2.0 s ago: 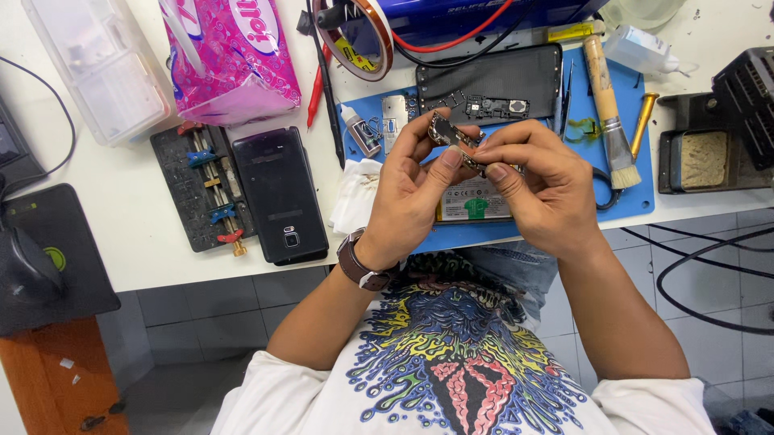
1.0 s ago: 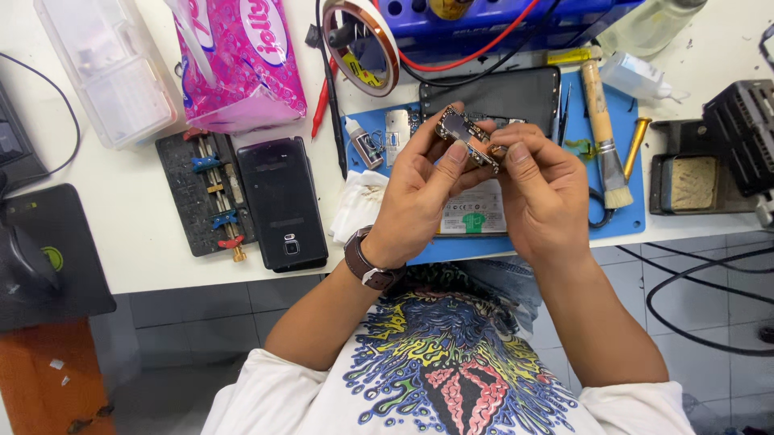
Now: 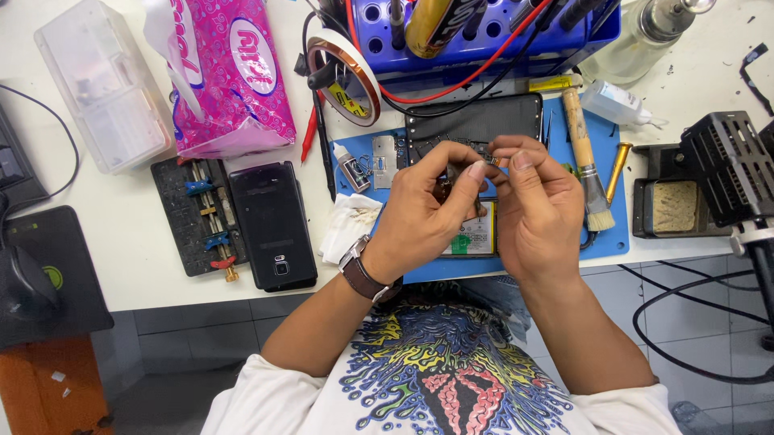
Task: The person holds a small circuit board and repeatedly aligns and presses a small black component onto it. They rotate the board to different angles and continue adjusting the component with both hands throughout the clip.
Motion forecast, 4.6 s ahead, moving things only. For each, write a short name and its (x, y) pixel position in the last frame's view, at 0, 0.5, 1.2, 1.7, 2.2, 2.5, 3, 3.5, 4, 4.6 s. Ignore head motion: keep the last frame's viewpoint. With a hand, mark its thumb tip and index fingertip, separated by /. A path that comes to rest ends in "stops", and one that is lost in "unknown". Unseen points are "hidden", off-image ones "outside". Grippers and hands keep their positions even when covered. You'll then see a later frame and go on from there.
small phone circuit board: (457, 191) (457, 201) (438, 188) (439, 173) (438, 175) (445, 208) (442, 207) (446, 178) (457, 183) (458, 184)
small camera module with copper backing: (496, 161) (489, 169) (482, 167) (483, 168) (487, 177) (481, 178) (480, 181) (495, 183) (485, 198) (478, 202)
left hand: (480, 166)/(489, 163) (477, 169)/(489, 172) (469, 170)/(479, 175) (471, 177)/(481, 176) (474, 183)/(481, 184) (468, 180)/(478, 186) (464, 180)/(479, 186) (448, 180)/(413, 102) (458, 183)/(460, 156) (453, 187)/(451, 160)
right hand: (519, 154)/(498, 160) (510, 159)/(492, 166) (496, 169)/(498, 167) (489, 169)/(487, 168) (505, 173)/(500, 179) (533, 180)/(520, 206) (505, 176)/(486, 168) (505, 183)/(504, 175) (491, 199)/(493, 195) (490, 204)/(490, 194)

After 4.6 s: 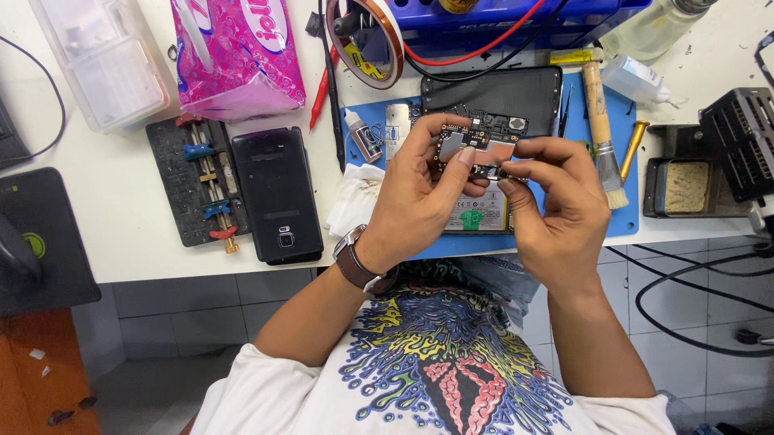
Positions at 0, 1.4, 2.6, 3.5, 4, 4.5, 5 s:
small phone circuit board: (475, 152) (473, 148) (472, 149) (463, 146) (462, 141) (460, 147) (433, 110)
small camera module with copper backing: (495, 173) (488, 170) (487, 174) (481, 167) (480, 166) (483, 172) hidden
left hand: (473, 152)/(470, 126) (472, 170)/(441, 94) (477, 169)/(450, 99) (470, 156)/(443, 93) (467, 153)/(448, 106) (465, 163)/(454, 106) (449, 135)/(428, 65)
right hand: (506, 176)/(508, 164) (495, 176)/(500, 165) (489, 180)/(493, 167) (487, 184)/(495, 171) (489, 179)/(489, 167) (482, 180)/(498, 135) (503, 141)/(498, 127)

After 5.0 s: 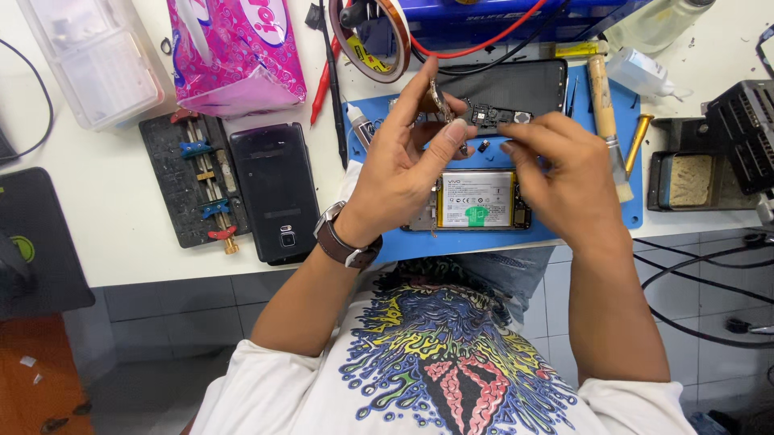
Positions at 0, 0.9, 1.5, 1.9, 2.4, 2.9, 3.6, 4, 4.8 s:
small phone circuit board: (440, 105) (446, 107) (448, 105) (453, 110) (466, 115) (476, 115) (468, 115) (471, 121) (469, 123)
tiny black component with connector: (484, 146) (484, 146) (483, 146) (484, 144) (501, 142) (499, 137) (499, 141) (490, 137) (484, 135)
left hand: (458, 130)/(435, 58) (463, 127)/(439, 78) (462, 125)/(437, 75) (461, 130)/(443, 82) (473, 138)/(463, 93) (483, 142)/(472, 102) (460, 137)/(477, 126) (471, 141)/(479, 128) (472, 145)/(480, 137)
right hand: (509, 136)/(504, 122) (476, 153)/(495, 149) (484, 155)/(487, 144) (487, 147)/(486, 141) (505, 144)/(501, 144) (502, 134)/(499, 134) (505, 141)/(494, 147) (496, 141)/(495, 138) (490, 136)/(489, 130)

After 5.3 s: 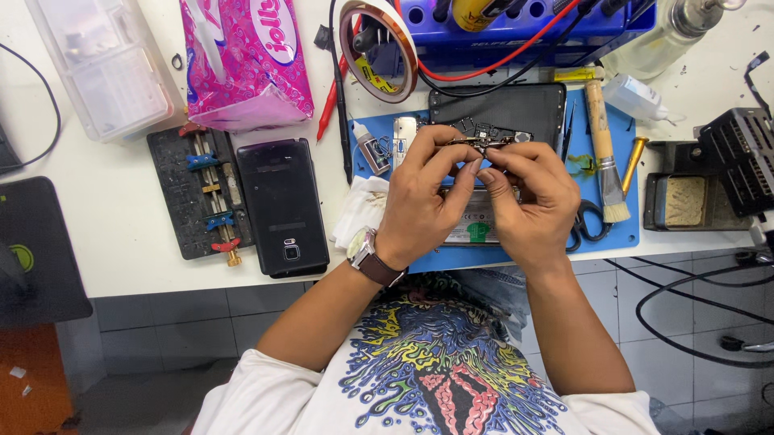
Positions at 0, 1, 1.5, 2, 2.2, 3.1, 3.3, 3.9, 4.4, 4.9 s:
small phone circuit board: (475, 143) (472, 149) (470, 149) (474, 146) (470, 151) (470, 151) (471, 148) (472, 163) stops
tiny black component with connector: (484, 152) (482, 161) (486, 162) (528, 155) (527, 159) (518, 156) (519, 155) (507, 150) stops
left hand: (473, 160)/(479, 154) (469, 169)/(472, 168) (468, 169)/(470, 169) (466, 155)/(473, 155) (476, 158)/(468, 164) (466, 158)/(444, 114) (469, 159)/(468, 124) (478, 167)/(480, 128) (476, 166)/(473, 119) (480, 171)/(484, 135)
right hand: (490, 164)/(492, 151) (495, 158)/(489, 158) (502, 157)/(496, 161) (541, 155)/(533, 159) (541, 157)/(534, 162) (529, 158)/(526, 160) (530, 157)/(529, 162) (513, 153)/(513, 156) (499, 156)/(504, 155) (505, 155)/(514, 145)

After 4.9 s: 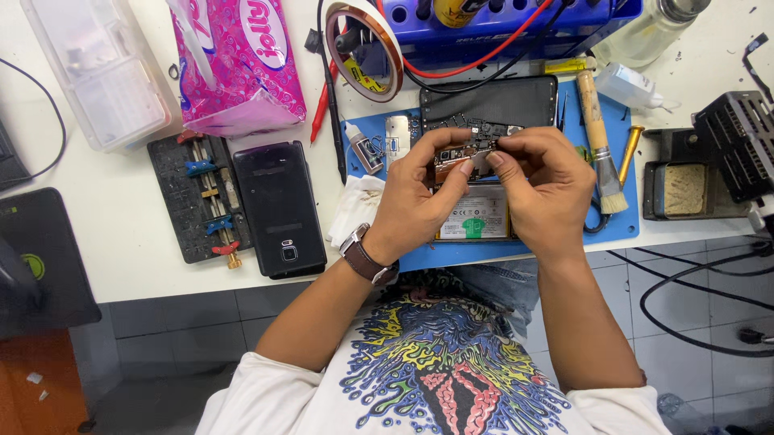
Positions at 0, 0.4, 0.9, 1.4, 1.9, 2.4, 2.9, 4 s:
small phone circuit board: (463, 160) (479, 169) (465, 154) (455, 152) (457, 154) (463, 159) stops
tiny black component with connector: (493, 146) (514, 155) (520, 149) (495, 147) (490, 148) (495, 145) (487, 146) (483, 150)
left hand: (469, 165)/(472, 129) (461, 157)/(489, 149) (479, 186)/(470, 116) (475, 167)/(452, 110) (463, 156)/(458, 110) (445, 150)/(457, 113) (451, 151)/(460, 120) (453, 150)/(462, 123)
right hand: (495, 149)/(504, 139) (515, 153)/(527, 152) (519, 148)/(530, 149) (497, 152)/(502, 146) (494, 153)/(501, 145) (500, 149)/(506, 140) (492, 151)/(500, 140) (485, 154)/(507, 118)

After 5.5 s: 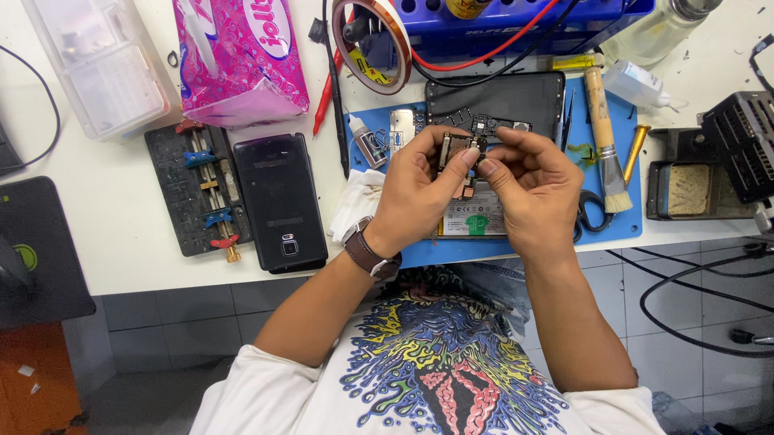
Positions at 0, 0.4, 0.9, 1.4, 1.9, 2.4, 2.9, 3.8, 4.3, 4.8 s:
small phone circuit board: (461, 161) (461, 163) (458, 162) (464, 163) (465, 164) (464, 163) (462, 163) (461, 164) (467, 170) (469, 174)
right hand: (483, 157)/(502, 128) (485, 159)/(506, 128) (481, 160)/(497, 132) (487, 157)/(499, 135) (486, 156)/(502, 131) (488, 157)/(506, 127) (485, 160)/(504, 129) (483, 165)/(485, 162) stops

